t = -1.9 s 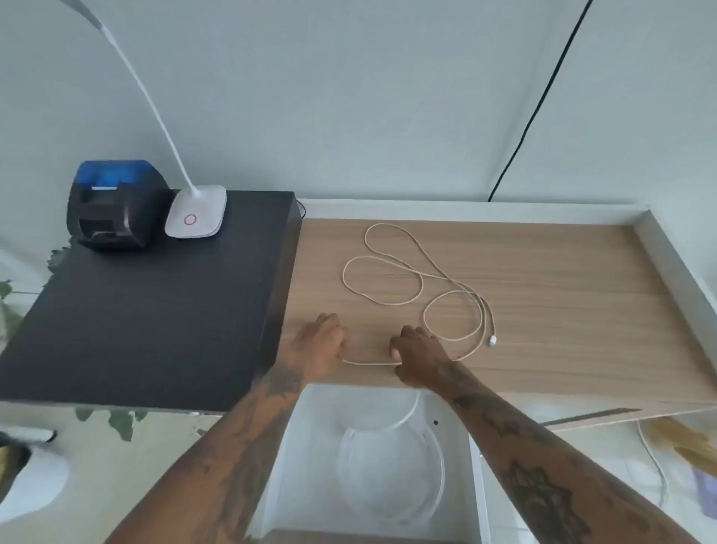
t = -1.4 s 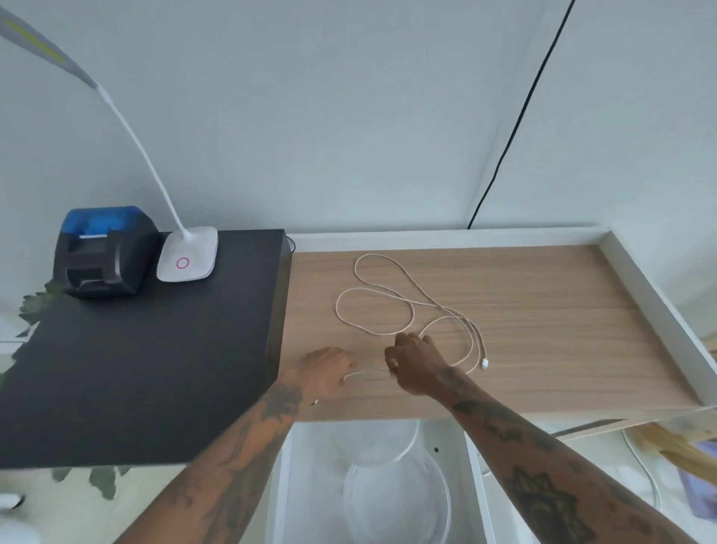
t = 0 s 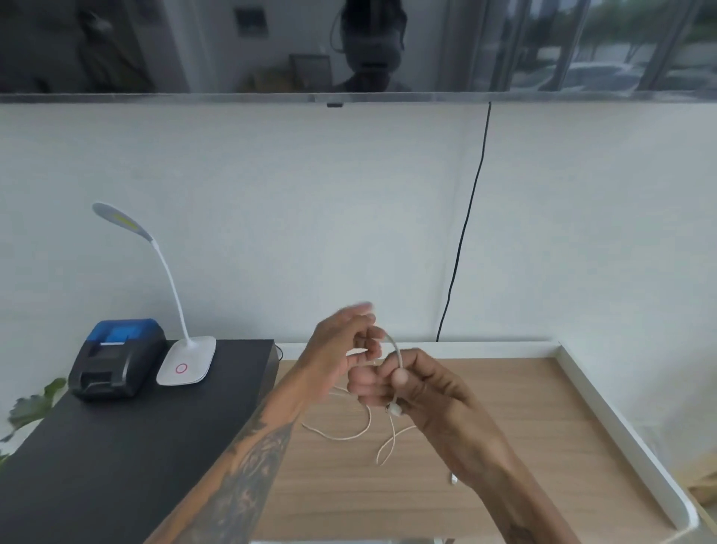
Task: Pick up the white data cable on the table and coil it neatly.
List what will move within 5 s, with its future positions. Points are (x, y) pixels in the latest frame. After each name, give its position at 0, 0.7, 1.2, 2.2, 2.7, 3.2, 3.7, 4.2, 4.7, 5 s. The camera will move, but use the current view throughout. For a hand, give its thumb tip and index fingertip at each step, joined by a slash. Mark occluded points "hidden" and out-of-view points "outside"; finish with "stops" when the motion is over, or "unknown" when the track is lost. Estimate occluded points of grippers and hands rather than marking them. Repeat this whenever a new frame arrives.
white data cable: (379, 404) (343, 416) (367, 433) (358, 410) (353, 393) (385, 404) (398, 357) (400, 391) (415, 331) (404, 372)
left hand: (374, 316)/(379, 312) (370, 328)/(357, 327) (393, 348)/(393, 363) (380, 322)/(376, 321) (376, 346)/(376, 352) (374, 336)/(374, 343) (380, 364)/(379, 374) (371, 347)/(376, 354) (395, 360)/(398, 367) (381, 340)/(375, 343)
right hand: (390, 371)/(378, 372) (380, 359)/(361, 359) (428, 361)/(405, 316) (390, 363)/(362, 370) (392, 346)/(392, 359) (387, 384)/(374, 396) (404, 347)/(394, 355) (390, 384)/(366, 385) (415, 334)/(407, 341) (403, 359)/(397, 395)

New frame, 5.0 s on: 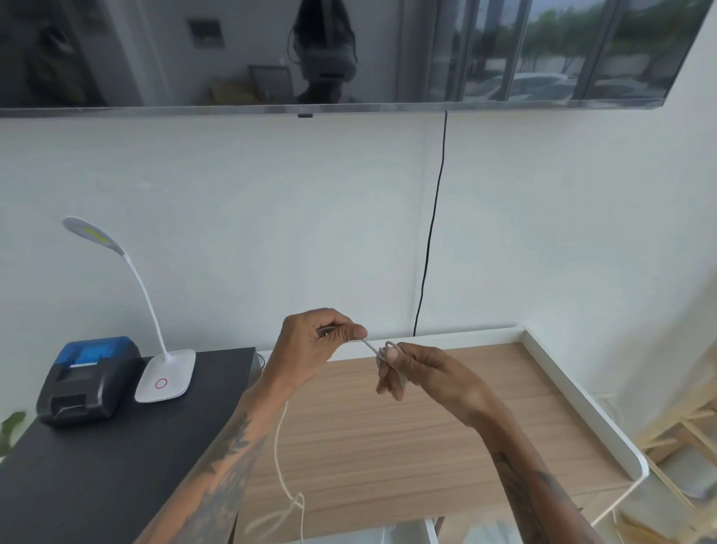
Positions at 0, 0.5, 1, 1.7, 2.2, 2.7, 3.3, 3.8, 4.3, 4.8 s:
white data cable: (388, 357) (406, 275) (368, 311) (397, 246) (392, 306) (408, 286) (389, 315) (428, 262) (393, 277) (433, 328)
left hand: (365, 329)/(359, 333) (361, 293)/(364, 302) (355, 293)/(349, 297) (381, 285)/(385, 304) (376, 295)/(374, 323) (381, 279)/(382, 307) (363, 293)/(356, 322) (378, 286)/(389, 308) (363, 293)/(372, 318) (363, 314)/(374, 327)
right hand: (386, 345)/(383, 379) (418, 254)/(400, 236) (364, 296)/(361, 329) (390, 244)/(381, 256) (375, 287)/(388, 325) (420, 253)/(419, 275) (372, 292)/(384, 330) (443, 236)/(433, 242) (389, 271)/(396, 292) (427, 264)/(430, 325)

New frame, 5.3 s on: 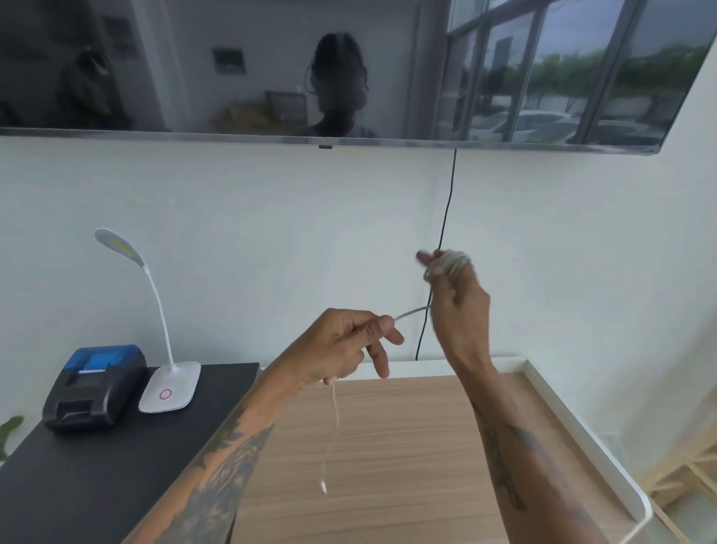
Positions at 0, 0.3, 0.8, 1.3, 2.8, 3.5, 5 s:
white data cable: (446, 267) (413, 351) (449, 275) (396, 349) (378, 415) (367, 505) (479, 512)
left hand: (389, 313)/(397, 343) (370, 305)/(367, 342) (396, 326)/(401, 352) (380, 306)/(375, 332) (363, 397)/(378, 407) (357, 474)/(371, 464) (444, 489)/(451, 479)
right hand: (438, 270)/(428, 280) (409, 308)/(409, 377) (462, 262)/(426, 259) (397, 310)/(379, 356) (373, 410)/(384, 433) (375, 457)/(362, 507) (472, 475)/(479, 517)

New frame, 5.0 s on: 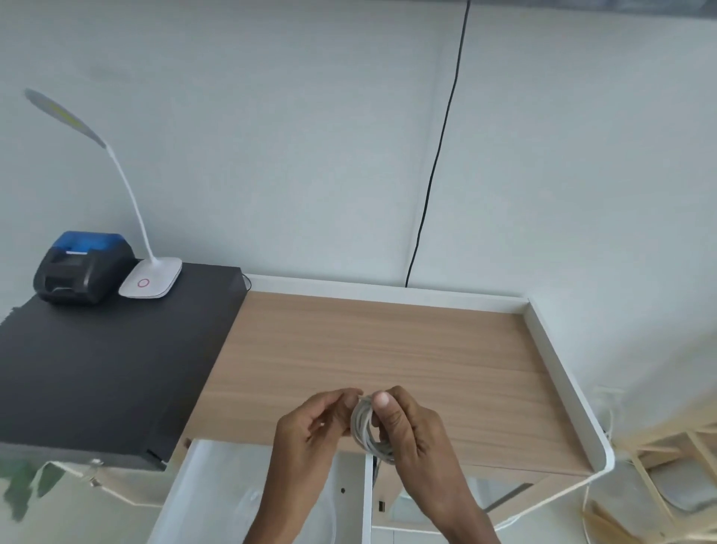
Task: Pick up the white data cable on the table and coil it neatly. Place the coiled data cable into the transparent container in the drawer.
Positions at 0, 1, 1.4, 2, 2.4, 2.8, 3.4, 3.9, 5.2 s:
white data cable: (371, 426) (112, 397) (87, 429) (191, 448) (246, 530) (264, 510) (233, 486) stops
round transparent lid: (266, 464) (266, 464) (266, 464) (266, 464) (266, 464) (266, 464) (262, 454) (276, 511) (271, 491)
round transparent container: (314, 522) (314, 522) (314, 522) (314, 522) (314, 522) (314, 522) (314, 522) (314, 522) (283, 505)
left hand: (352, 400)/(364, 393) (274, 425)/(273, 381) (245, 415)/(248, 423) (277, 476)/(282, 440) outside/(257, 540) (228, 485)/(227, 492) (238, 476)/(240, 475) (245, 542)/(241, 539) (264, 485)/(251, 463)
right hand: (377, 392)/(377, 432) (269, 385)/(263, 396) (256, 398)/(247, 409) (302, 414)/(304, 449) (284, 542)/(296, 541) (296, 525)/(299, 520) (309, 480)/(316, 480) outside (333, 507)/(342, 502)

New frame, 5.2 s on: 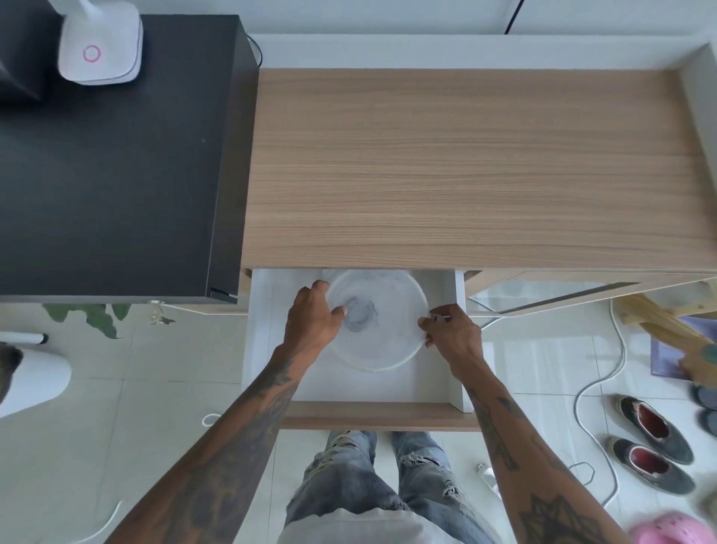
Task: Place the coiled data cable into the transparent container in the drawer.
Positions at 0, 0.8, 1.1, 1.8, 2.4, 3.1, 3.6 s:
round transparent lid: (375, 320) (357, 341) stops
round transparent container: (374, 323) (358, 344) stops
left hand: (346, 306)/(324, 285) (327, 332)/(304, 318) (328, 330)/(307, 317) (321, 331)/(312, 306) (322, 361)/(312, 397) (340, 369)/(307, 353) (375, 442)/(350, 362)
right hand: (426, 320)/(432, 315) (402, 337)/(410, 331) (404, 337)/(412, 332) (415, 339)/(415, 342) (371, 309)/(377, 282) (373, 298)/(379, 281) (373, 297)/(379, 279)

